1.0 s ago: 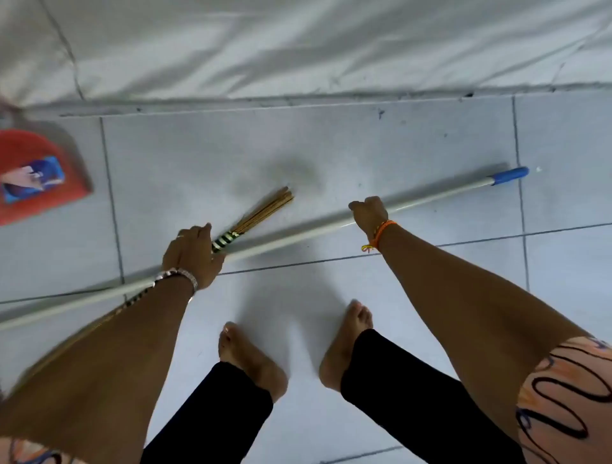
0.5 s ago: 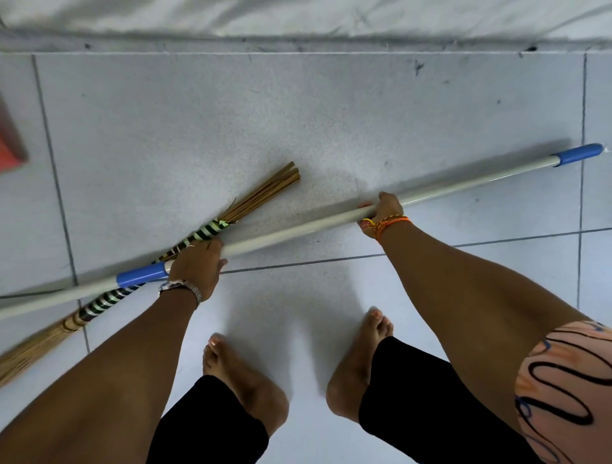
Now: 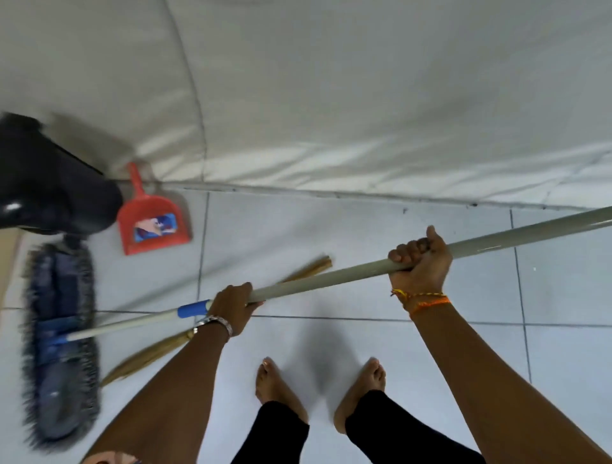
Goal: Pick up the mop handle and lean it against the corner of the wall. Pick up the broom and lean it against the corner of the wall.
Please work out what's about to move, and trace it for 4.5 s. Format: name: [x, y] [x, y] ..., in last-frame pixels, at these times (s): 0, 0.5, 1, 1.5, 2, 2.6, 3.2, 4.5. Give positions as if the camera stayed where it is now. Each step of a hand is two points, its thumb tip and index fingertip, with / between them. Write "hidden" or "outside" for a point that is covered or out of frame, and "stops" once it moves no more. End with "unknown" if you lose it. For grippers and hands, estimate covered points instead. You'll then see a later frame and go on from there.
flat mop with white and blue handle: [258, 295] outside hidden hidden hidden hidden hidden outside
left hand: [264, 301]/[251, 299] [87, 279]/[85, 267] unknown

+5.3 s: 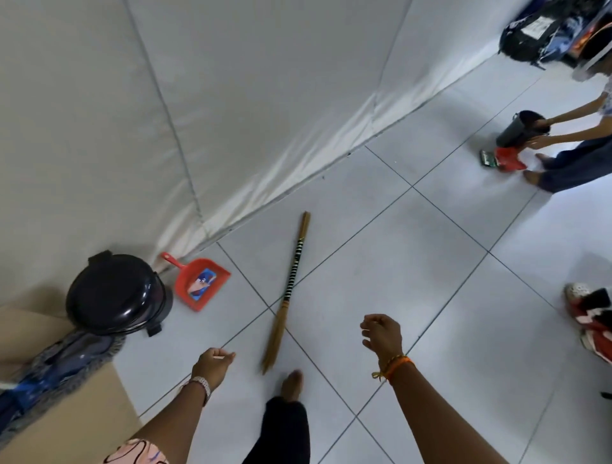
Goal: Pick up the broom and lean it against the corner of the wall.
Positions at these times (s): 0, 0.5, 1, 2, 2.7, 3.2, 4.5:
straw broom with striped grip: [289, 290] [289, 290] [289, 290] [273, 226] [115, 311] outside outside
left hand: [236, 356]/[231, 360] [279, 258]/[274, 261] [296, 266]/[289, 267] [274, 230]/[270, 231] [139, 324]/[124, 323] outside outside
right hand: [366, 324]/[361, 319] [350, 229]/[346, 228] [317, 235]/[316, 235] [275, 174]/[276, 173] [70, 237]/[63, 227] outside outside

